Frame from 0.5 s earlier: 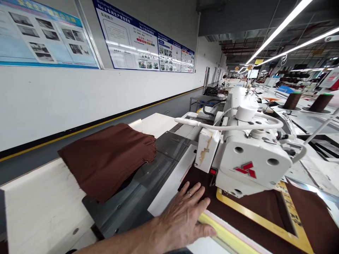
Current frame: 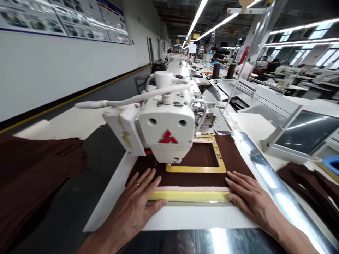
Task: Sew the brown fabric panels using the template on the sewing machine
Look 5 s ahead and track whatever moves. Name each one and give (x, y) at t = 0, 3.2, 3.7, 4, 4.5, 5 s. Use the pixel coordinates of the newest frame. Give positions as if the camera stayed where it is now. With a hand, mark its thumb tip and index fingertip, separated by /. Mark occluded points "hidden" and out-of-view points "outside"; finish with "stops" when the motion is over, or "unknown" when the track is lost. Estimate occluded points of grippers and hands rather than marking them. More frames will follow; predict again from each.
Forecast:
small brown fabric piece with white label: hidden outside (193, 156) stops
large brown fabric panel: (193, 166) (204, 162) stops
right hand: (232, 195)/(226, 179) outside (198, 166)/(190, 162) (197, 169)/(190, 164) (189, 167)/(185, 164) (181, 165)/(178, 161)

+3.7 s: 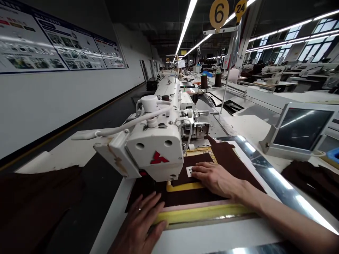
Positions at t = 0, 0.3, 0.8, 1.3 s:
left hand: (161, 221)/(167, 201) (172, 209)/(173, 188) (173, 200)/(174, 183) (166, 197)/(170, 184)
right hand: (198, 179)/(190, 176) (198, 182)/(190, 178) (188, 182)/(185, 179) (181, 181)/(178, 176)

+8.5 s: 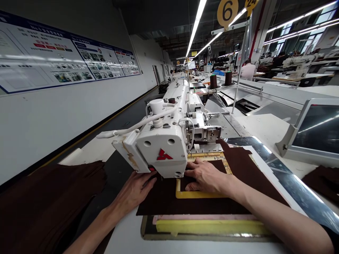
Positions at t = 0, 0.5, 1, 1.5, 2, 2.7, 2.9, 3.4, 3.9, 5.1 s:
small brown fabric piece with white label: (203, 176) (205, 184) (206, 194) (205, 196) (204, 196) (206, 197) (208, 194) (207, 196) (206, 196) (206, 199)
large brown fabric panel: (208, 182) (210, 192) (212, 204) (211, 206) (209, 205) (210, 207) (213, 204) (212, 204) (211, 206) (209, 207)
yellow sewing template frame: (204, 174) (206, 184) (207, 195) (206, 197) (206, 196) (206, 198) (209, 195) (207, 194) (206, 195) (205, 197)
left hand: (154, 180)/(157, 177) (155, 189)/(159, 179) (158, 199)/(163, 189) (164, 202)/(170, 194) (182, 201)/(186, 187) (188, 202)/(187, 184) (204, 203)/(204, 184) (208, 204)/(211, 183) (211, 226)/(212, 190) (224, 245)/(212, 192)
right hand: (186, 190)/(184, 177) (186, 202)/(182, 182) (187, 217)/(183, 193) (186, 220)/(181, 194) (187, 210)/(183, 191) (227, 193)/(221, 183) (228, 194)/(221, 183) (225, 193)/(222, 183) (221, 190)/(221, 183) (221, 194)/(219, 185)

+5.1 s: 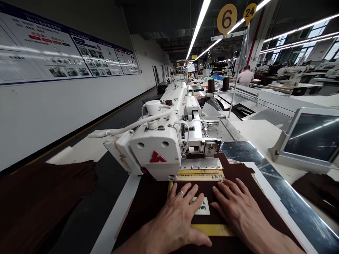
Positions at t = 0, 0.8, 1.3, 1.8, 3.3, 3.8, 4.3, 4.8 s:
small brown fabric piece with white label: (199, 203) (192, 203) (184, 202) (173, 201) (146, 202) stops
large brown fabric panel: (201, 212) (195, 213) (185, 212) (173, 211) (142, 212) stops
yellow sewing template frame: (198, 202) (191, 201) (183, 200) (173, 201) (146, 203) stops
left hand: (214, 252)/(205, 197) outside/(199, 195) (203, 252)/(198, 193) (197, 253)/(193, 195) (169, 249)/(176, 192) (169, 210)/(177, 189) (168, 217)/(178, 192) (170, 200)/(177, 192)
right hand: (214, 199)/(212, 189) (205, 200)/(206, 189) (196, 200)/(198, 191) (190, 198)/(190, 192) (184, 207)/(180, 205) (173, 237)/(172, 229) (177, 237)/(177, 237) (170, 241)/(174, 226)

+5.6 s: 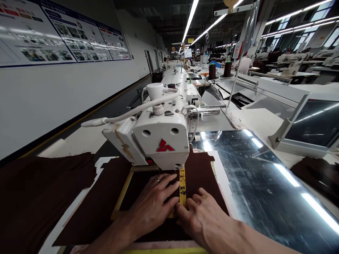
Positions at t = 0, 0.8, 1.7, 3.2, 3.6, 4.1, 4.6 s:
small brown fabric piece with white label: (151, 190) (153, 189) (153, 186) (153, 174) (154, 171) (158, 169) (155, 167)
large brown fabric panel: (147, 199) (149, 198) (148, 195) (153, 177) (154, 172) stops
yellow sewing template frame: (151, 190) (153, 190) (153, 187) (156, 171) stops
left hand: (174, 196)/(182, 184) (172, 201)/(177, 188) (173, 199)/(179, 187) (170, 184)/(177, 176) (170, 179)/(178, 172) (147, 190)/(153, 178) (115, 184)/(105, 177)
right hand: (182, 217)/(181, 212) (182, 219)/(179, 211) (178, 213)/(182, 211) (188, 196)/(189, 196) (190, 192)/(190, 191) (192, 191)/(191, 193) (216, 168)/(213, 171)

